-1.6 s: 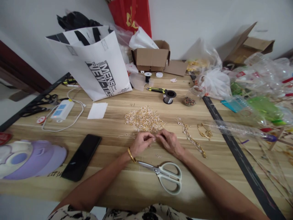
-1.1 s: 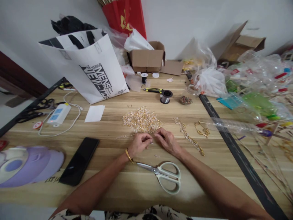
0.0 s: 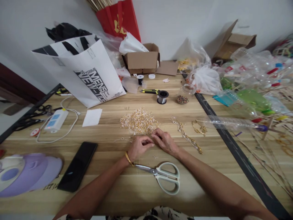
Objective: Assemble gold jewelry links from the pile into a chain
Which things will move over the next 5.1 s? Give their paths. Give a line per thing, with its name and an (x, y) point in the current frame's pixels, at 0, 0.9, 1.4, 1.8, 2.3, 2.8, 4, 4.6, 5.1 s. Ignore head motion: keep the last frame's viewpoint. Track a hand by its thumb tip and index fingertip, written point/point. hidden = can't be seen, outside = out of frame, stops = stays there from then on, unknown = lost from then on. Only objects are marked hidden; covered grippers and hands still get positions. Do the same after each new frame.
left hand: (155, 145)/(154, 145) (152, 141)/(150, 144) (150, 138)/(148, 142) (149, 136)/(147, 140) (150, 139)/(148, 142) (151, 139)/(149, 143) (149, 136)/(149, 136) (149, 136)/(148, 136) (150, 140)/(150, 141)
right hand: (153, 136)/(153, 138) (155, 132)/(155, 135) (155, 132)/(154, 130) (152, 136)/(151, 137) (153, 140)/(148, 138) (153, 139)/(148, 138) (153, 139)/(148, 137) (153, 139)/(150, 139) (151, 141)/(150, 140)

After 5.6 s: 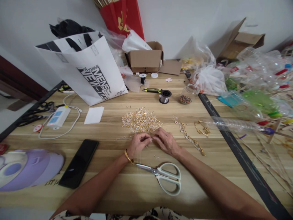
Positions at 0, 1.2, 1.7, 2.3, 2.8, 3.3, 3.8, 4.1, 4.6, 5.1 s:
right hand: (155, 138)/(152, 136) (153, 143)/(149, 141) (155, 137)/(155, 138) (155, 136)/(152, 134) (152, 138)/(151, 137) (152, 138)/(149, 139) (152, 138)/(152, 140) (153, 136)/(154, 138) (155, 132)/(155, 133) (155, 134)/(156, 135)

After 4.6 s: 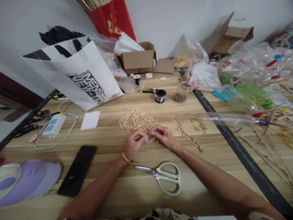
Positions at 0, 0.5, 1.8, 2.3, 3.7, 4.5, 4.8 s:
left hand: (148, 137)/(146, 138) (149, 138)/(148, 139) (149, 141)/(149, 143) (149, 141)/(148, 144) (149, 143)/(151, 138) (147, 139)/(147, 136) (148, 140)/(148, 139)
right hand: (151, 133)/(151, 134) (151, 135)/(153, 136) (148, 140)/(150, 139) (148, 141)/(148, 140) (153, 132)/(154, 133) stops

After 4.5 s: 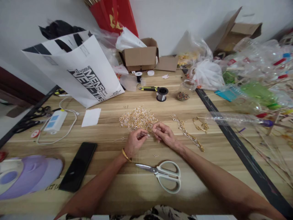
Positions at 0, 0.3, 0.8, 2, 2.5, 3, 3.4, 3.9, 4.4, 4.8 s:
left hand: (148, 137)/(148, 134) (149, 138)/(149, 137) (152, 140)/(153, 137) (152, 138)/(150, 141) (152, 139)/(150, 141) (153, 139)/(151, 141) (153, 139)/(151, 141) (151, 137)/(148, 139) stops
right hand: (154, 130)/(154, 131) (154, 130)/(154, 131) (155, 129)/(155, 130) (155, 128)/(155, 130) (157, 127)/(156, 128) (157, 126)/(157, 128) (158, 126)/(158, 127) (159, 124)/(158, 125) (151, 140)/(143, 133) (151, 138)/(147, 139)

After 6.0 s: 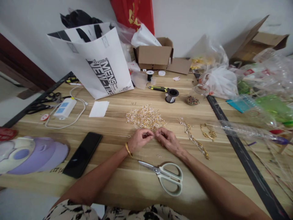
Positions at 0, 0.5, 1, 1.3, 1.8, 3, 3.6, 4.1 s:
right hand: (157, 135)/(156, 137) (157, 134)/(158, 137) (158, 134)/(158, 136) (157, 134)/(158, 137) (158, 134)/(158, 136) (158, 136)/(157, 138) (158, 136)/(156, 137) (171, 126)/(172, 122)

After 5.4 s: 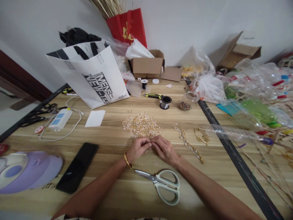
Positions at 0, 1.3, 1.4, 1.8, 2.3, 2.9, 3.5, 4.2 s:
thin gold link chain: (151, 144) (150, 141) (151, 141) (147, 143) (145, 144) (139, 146) (137, 145) (143, 144)
left hand: (153, 144)/(151, 149) (149, 143)/(150, 144) (148, 142)/(150, 142) (143, 138)/(147, 138) (136, 141)/(138, 140) (121, 144)/(122, 144) (117, 143)/(117, 145) (140, 139)/(140, 140)
right hand: (154, 145)/(150, 145) (157, 142)/(154, 142) (157, 141)/(155, 141) (158, 140)/(155, 141) (157, 141)/(155, 142) (157, 141)/(155, 141) (156, 141)/(154, 142) (153, 144)/(152, 146)

